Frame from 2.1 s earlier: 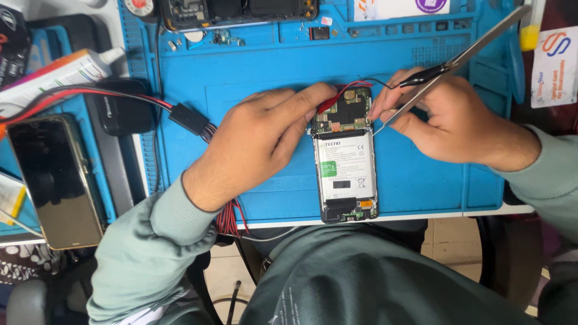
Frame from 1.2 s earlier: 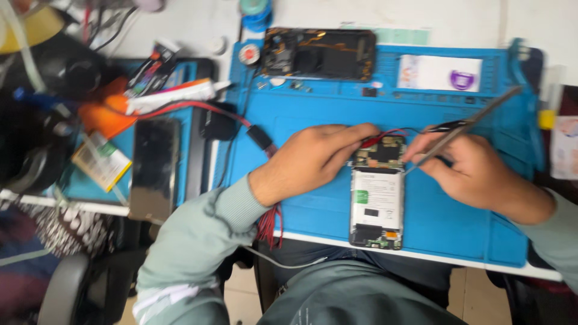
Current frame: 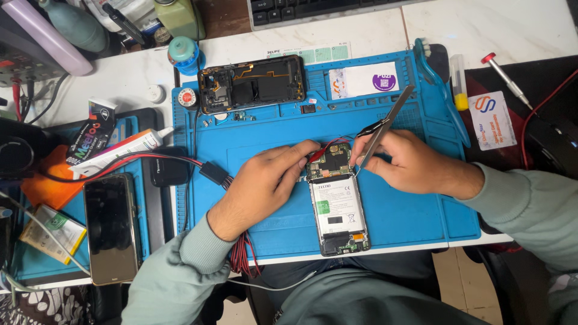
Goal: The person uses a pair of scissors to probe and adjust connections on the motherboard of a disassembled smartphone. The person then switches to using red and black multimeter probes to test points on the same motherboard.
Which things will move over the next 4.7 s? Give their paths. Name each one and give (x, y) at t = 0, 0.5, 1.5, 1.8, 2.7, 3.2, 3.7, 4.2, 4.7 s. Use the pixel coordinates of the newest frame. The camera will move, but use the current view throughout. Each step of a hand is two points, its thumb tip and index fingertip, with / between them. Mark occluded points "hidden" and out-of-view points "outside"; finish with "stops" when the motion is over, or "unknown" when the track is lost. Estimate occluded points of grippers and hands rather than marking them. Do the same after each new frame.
metal tweezers: (386, 126) (386, 127) (406, 135) (409, 133) (411, 132) (403, 124) (403, 119) (375, 130) (385, 126)
right hand: (361, 162)/(358, 155) (362, 162)/(359, 154) (371, 167)/(372, 158) (371, 169)/(372, 160) (371, 168)/(370, 163) (372, 160)/(371, 158) (369, 158)/(368, 154) (355, 162)/(352, 155) (359, 164)/(355, 157)

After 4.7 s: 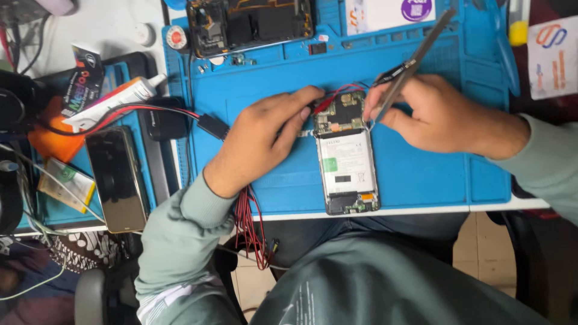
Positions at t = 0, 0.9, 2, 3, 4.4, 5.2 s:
metal tweezers: (413, 67) (416, 67) (405, 71) (401, 73) hidden (404, 70)

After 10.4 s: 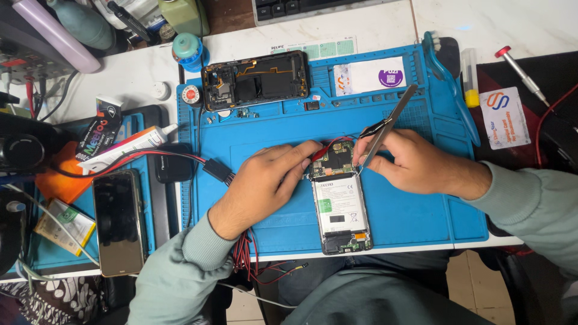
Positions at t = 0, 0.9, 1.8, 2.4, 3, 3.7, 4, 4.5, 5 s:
metal tweezers: (389, 125) (414, 126) (408, 127) (395, 124) (387, 121) stops
right hand: (364, 161)/(361, 153) (372, 167)/(372, 156) (379, 155)/(380, 151) (367, 158)/(365, 154) (363, 157)/(361, 149) stops

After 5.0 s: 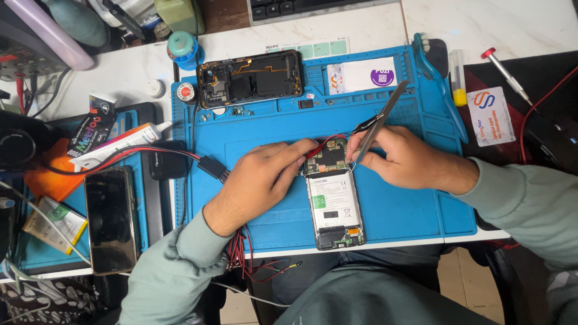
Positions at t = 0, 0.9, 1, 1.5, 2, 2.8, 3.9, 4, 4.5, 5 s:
metal tweezers: (380, 123) (407, 124) (408, 125) (409, 130) (410, 131) (391, 132) (402, 122) (397, 125) (382, 128) (379, 129)
right hand: (356, 157)/(353, 149) (365, 162)/(367, 154) (365, 163)/(367, 155) (365, 165)/(367, 159) (365, 165)/(366, 159) (359, 162)/(359, 159) (367, 155)/(365, 152) (365, 155)/(363, 151) (357, 158)/(355, 154) (355, 158)/(354, 153)

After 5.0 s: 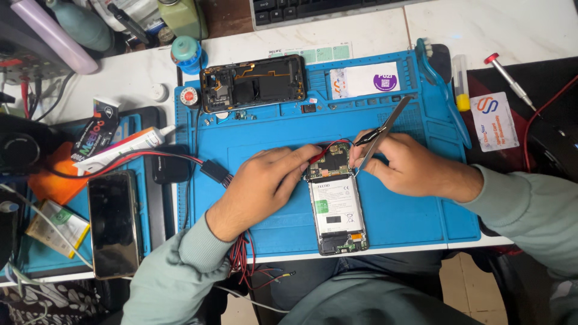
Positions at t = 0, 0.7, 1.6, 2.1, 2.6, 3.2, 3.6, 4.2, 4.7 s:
metal tweezers: (382, 134) (380, 134) (380, 135) (397, 133) (402, 131) (403, 127) (385, 117) (379, 95) (377, 97)
red and black test leads with clips: (317, 158) (316, 159) (316, 158) (317, 162) (317, 163) (317, 163) (315, 155) (270, 140) (269, 140)
left hand: (305, 169)/(317, 148) (304, 172)/(316, 150) (303, 170)/(315, 147) (305, 173)/(316, 152) (305, 173)/(318, 151) (306, 174)/(318, 152) (302, 162)/(303, 143) (259, 143)/(263, 118) (264, 164)/(261, 139)
right hand: (358, 163)/(357, 157) (357, 164)/(355, 157) (355, 163)/(354, 158) (360, 167)/(359, 164) (361, 168)/(362, 160) (368, 165)/(368, 151) (385, 145)/(371, 128) (406, 117)/(395, 92) (517, 193)/(561, 175)

